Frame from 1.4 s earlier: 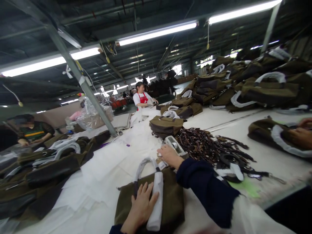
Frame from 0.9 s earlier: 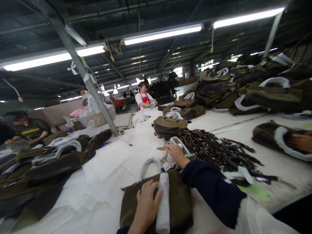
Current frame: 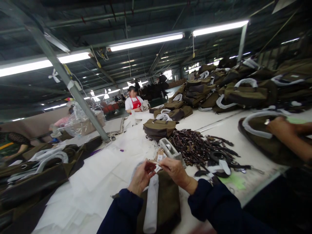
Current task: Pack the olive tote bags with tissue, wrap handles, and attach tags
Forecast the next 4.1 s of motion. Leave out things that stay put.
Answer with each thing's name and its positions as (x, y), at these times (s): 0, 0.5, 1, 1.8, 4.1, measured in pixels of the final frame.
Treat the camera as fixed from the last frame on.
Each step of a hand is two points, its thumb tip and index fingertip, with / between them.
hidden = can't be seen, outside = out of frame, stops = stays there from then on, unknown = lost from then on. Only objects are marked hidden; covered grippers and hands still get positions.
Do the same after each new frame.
brown hang tag with barcode label: (155, 163) (154, 167) (152, 165) (138, 175) hidden
left hand: (147, 159)/(152, 162) (147, 157)/(148, 158) (148, 158)/(148, 161) (132, 162)/(133, 165) (131, 180)/(132, 182)
right hand: (160, 165)/(159, 168) (157, 181)/(155, 165) (152, 175)/(152, 164) (157, 165)/(157, 157) unknown

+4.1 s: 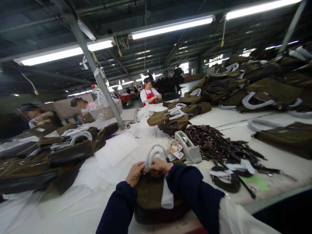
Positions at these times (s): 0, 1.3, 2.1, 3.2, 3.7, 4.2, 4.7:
left hand: (149, 162)/(149, 165) (143, 165)/(144, 167) (147, 168)/(147, 173) (149, 171)/(146, 172) (151, 174)/(150, 175) (148, 170)/(148, 172) (148, 171)/(147, 172)

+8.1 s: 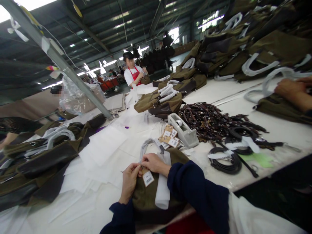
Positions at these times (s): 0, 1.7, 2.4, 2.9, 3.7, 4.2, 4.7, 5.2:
olive tote bag with white-wrapped handles: (158, 190) (158, 190) (152, 225) (148, 228) stops
brown hang tag with barcode label: (147, 177) (138, 188) hidden hidden (130, 199) stops
left hand: (141, 165)/(141, 168) (133, 181)/(132, 180) (154, 208)/(145, 203) (152, 190)/(152, 197) (152, 198)/(158, 190) (155, 198)/(159, 196) (155, 198)/(158, 196) (157, 200)/(159, 197)
right hand: (142, 164)/(143, 165) (163, 150)/(161, 149) (165, 198)/(161, 188) (156, 189)/(154, 186) unknown

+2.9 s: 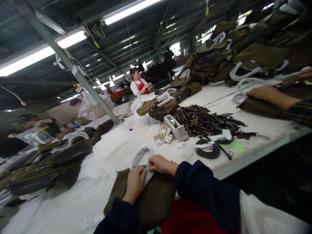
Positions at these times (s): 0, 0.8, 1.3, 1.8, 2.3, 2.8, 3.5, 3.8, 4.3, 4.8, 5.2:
left hand: (148, 170)/(148, 175) (147, 175)/(152, 170) (149, 176)/(153, 175) (150, 177)/(152, 176) (151, 177)/(153, 176) (148, 176)/(151, 177) (146, 170)/(148, 173) (145, 168)/(147, 171) (144, 168)/(147, 170) unknown

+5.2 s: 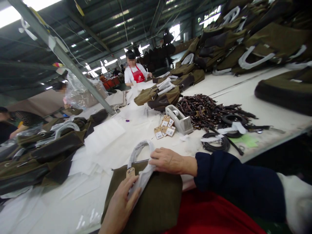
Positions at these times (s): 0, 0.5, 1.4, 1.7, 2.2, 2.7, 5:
olive tote bag with white-wrapped handles: (145, 197) (145, 197) (141, 191) (149, 165) (143, 170) (146, 170) (147, 164)
brown hang tag with barcode label: (131, 175) (131, 180) (113, 189) (120, 186) (132, 179) (133, 178) hidden
left hand: (140, 186)/(141, 178) (132, 178)/(134, 173) (108, 153)/(108, 153) (117, 165)/(117, 159) (100, 162)/(127, 170) (128, 160)/(135, 153) (107, 148)/(111, 149)
right hand: (154, 173)/(151, 166) (159, 183)/(149, 166) (170, 157)/(168, 142) (176, 144)/(171, 130) (162, 148)/(159, 139) (155, 159)/(154, 151) (174, 184)/(172, 179)

